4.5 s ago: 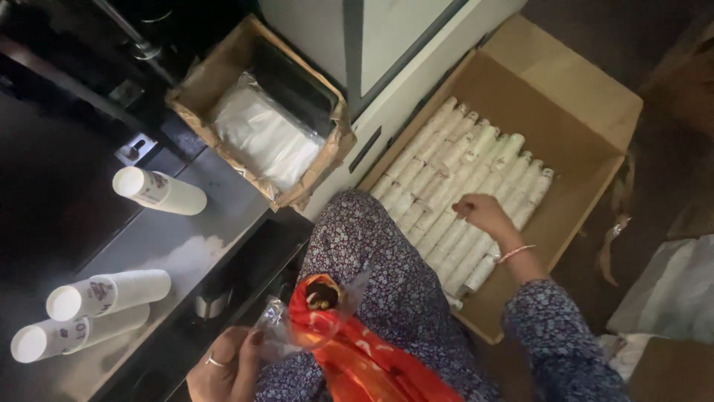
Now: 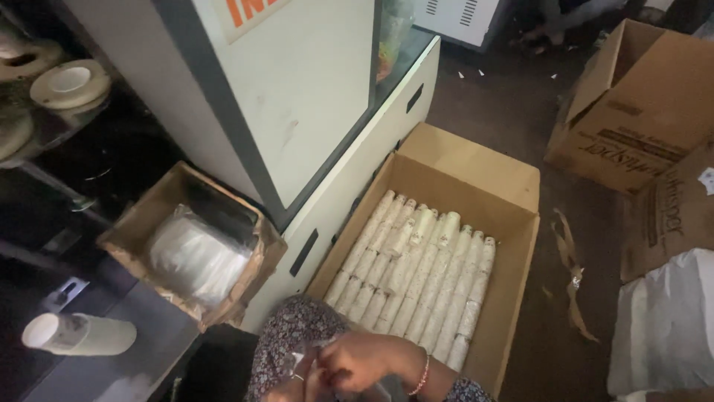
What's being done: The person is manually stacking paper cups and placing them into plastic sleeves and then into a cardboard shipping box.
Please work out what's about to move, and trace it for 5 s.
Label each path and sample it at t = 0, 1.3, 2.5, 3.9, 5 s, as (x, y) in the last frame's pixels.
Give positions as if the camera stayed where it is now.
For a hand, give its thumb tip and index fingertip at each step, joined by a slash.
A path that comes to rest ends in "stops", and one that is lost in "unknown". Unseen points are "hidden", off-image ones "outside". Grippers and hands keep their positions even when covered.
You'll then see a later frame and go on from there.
clear plastic sleeves: (351, 374) (316, 358) (343, 330) (295, 391) outside
right hand: (338, 380)/(337, 378) (321, 365)/(319, 360) (387, 275)/(378, 268) (280, 399)/(277, 391) outside

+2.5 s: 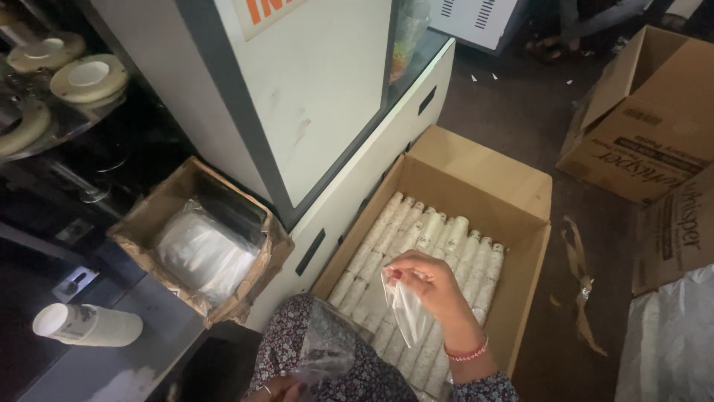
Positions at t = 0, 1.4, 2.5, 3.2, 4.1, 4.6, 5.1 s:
clear plastic sleeves: (351, 329) (303, 388) outside outside outside outside outside
left hand: (297, 384)/(301, 382) outside outside outside outside outside outside
right hand: (399, 276)/(391, 269) (289, 396)/(287, 388) outside (264, 395)/(254, 399) (282, 373)/(264, 367) (327, 296)/(328, 290) outside

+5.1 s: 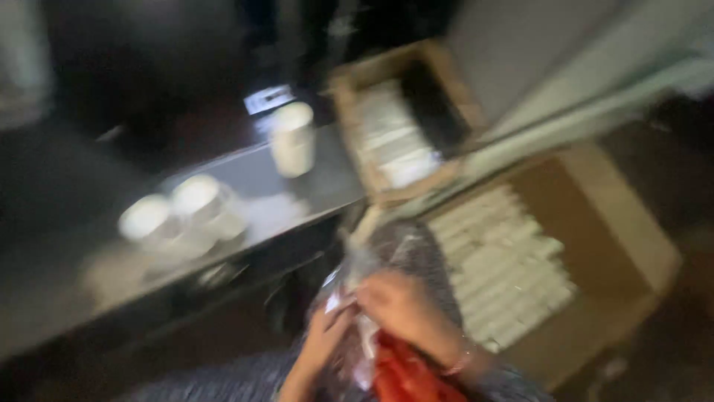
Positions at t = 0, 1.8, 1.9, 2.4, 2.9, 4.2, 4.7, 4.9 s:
clear plastic sleeves: (355, 307) (353, 278) (351, 285) (355, 279) (370, 299) (351, 247) (356, 227) (356, 224)
left hand: (349, 313)/(358, 309) (349, 303)/(354, 300) (350, 301)/(354, 298) (355, 296)/(355, 295) (370, 307)/(375, 314) (298, 268)/(307, 264) (329, 269)/(340, 264) (339, 275)/(349, 268)
right hand: (364, 294)/(362, 290) (440, 309)/(445, 314) (435, 329)/(441, 336) (435, 315)/(439, 313) (439, 304)/(436, 302) (447, 245)/(441, 244) (381, 271)/(354, 243) (346, 237)/(331, 202)

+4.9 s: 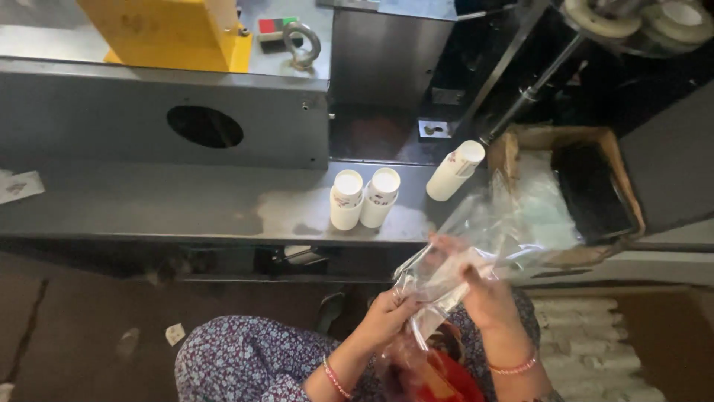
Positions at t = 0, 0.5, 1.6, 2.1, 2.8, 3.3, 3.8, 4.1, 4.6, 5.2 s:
clear plastic sleeves: (463, 262) (461, 274) (408, 308) (397, 323) (395, 328) (393, 325) (465, 322) (443, 331) (429, 336) (434, 337)
left hand: (418, 301)/(428, 300) (407, 310)/(410, 311) (387, 284)/(391, 280) (391, 285)/(390, 280) (369, 265)/(375, 265) (343, 254)/(348, 243) (271, 257)/(280, 254) (415, 305)/(409, 295) (413, 296)/(412, 300) (410, 310)/(415, 297)
right hand: (467, 268)/(454, 233) (468, 255)/(485, 221) (423, 290)/(419, 295) (404, 312)/(401, 296) (400, 344)/(389, 323) (410, 368)/(404, 356) (464, 320)/(459, 322) (444, 339)/(441, 348) (452, 325)/(445, 346) (463, 323)/(454, 344)

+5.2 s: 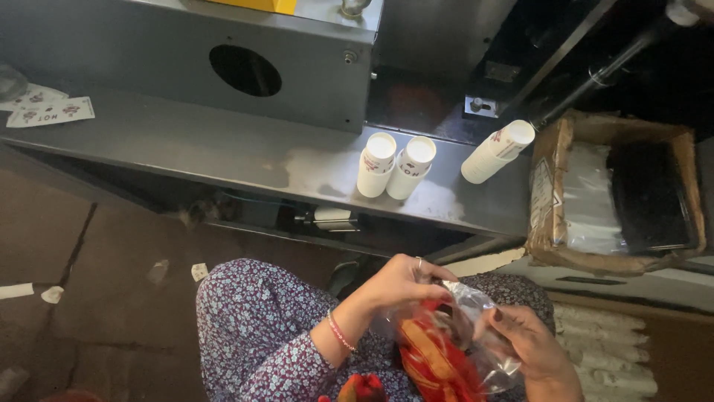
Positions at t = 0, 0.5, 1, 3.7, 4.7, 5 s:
clear plastic sleeves: (463, 324) (463, 299) (518, 277) (347, 258) (384, 296) (397, 300)
long stack of white paper cups: hidden hidden hidden hidden (498, 171) (469, 190)
left hand: (444, 293)/(449, 280) (434, 264)/(439, 265) (458, 304)/(463, 304) (355, 196)/(354, 205) (411, 237)/(407, 218) (417, 221)/(408, 197)
right hand: (495, 315)/(482, 335) (473, 320)/(465, 318) (543, 247)/(535, 237) unknown

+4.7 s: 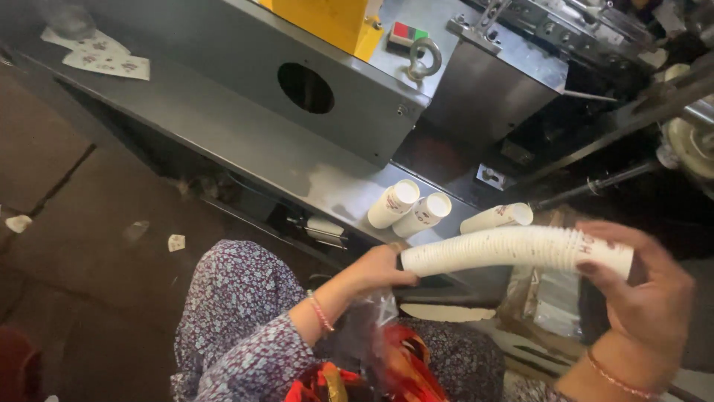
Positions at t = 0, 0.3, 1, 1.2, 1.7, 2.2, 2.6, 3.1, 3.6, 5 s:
clear plastic sleeves: (374, 329) (384, 336) (390, 329) (391, 329) (393, 334) (381, 328) (373, 310) (383, 316) (391, 319) (380, 299)
long stack of white paper cups: (515, 246) (485, 255) (492, 237) (496, 238) (550, 239) (449, 262) (427, 235) (431, 228) (424, 214) (424, 214)
short stack of white paper cups: hidden hidden hidden hidden (453, 232) (461, 195) stops
left hand: (415, 280)/(414, 259) (423, 266)/(419, 239) (435, 248)/(425, 254) (438, 252)/(431, 257) (439, 252)/(429, 262) (409, 242)/(404, 246) (392, 244)/(388, 246) (412, 238)/(405, 242) (422, 242)/(408, 263) (400, 254)/(398, 253)
right hand: (567, 267)/(579, 244) (482, 276)/(495, 234) (455, 248)/(465, 218) (456, 249)/(467, 219) (486, 236)/(500, 211) (425, 271)/(432, 244) (414, 251)/(417, 222) (446, 232)/(449, 212) (456, 231)/(456, 217) unknown

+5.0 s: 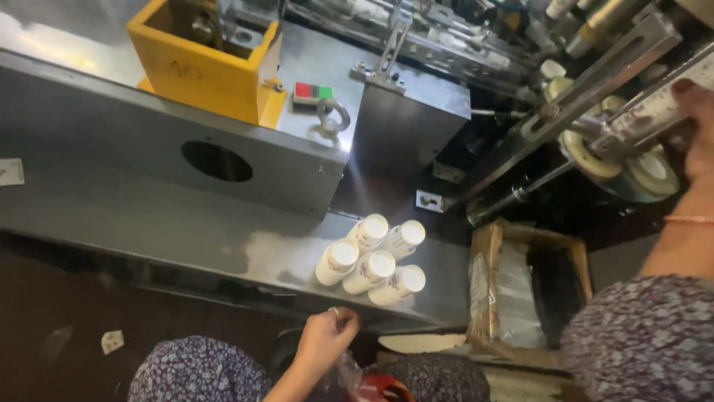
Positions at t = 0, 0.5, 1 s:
clear plastic sleeves: (344, 377) (336, 366) (357, 391)
left hand: (356, 321)/(355, 318) (350, 323)/(351, 318) (366, 327)/(360, 300)

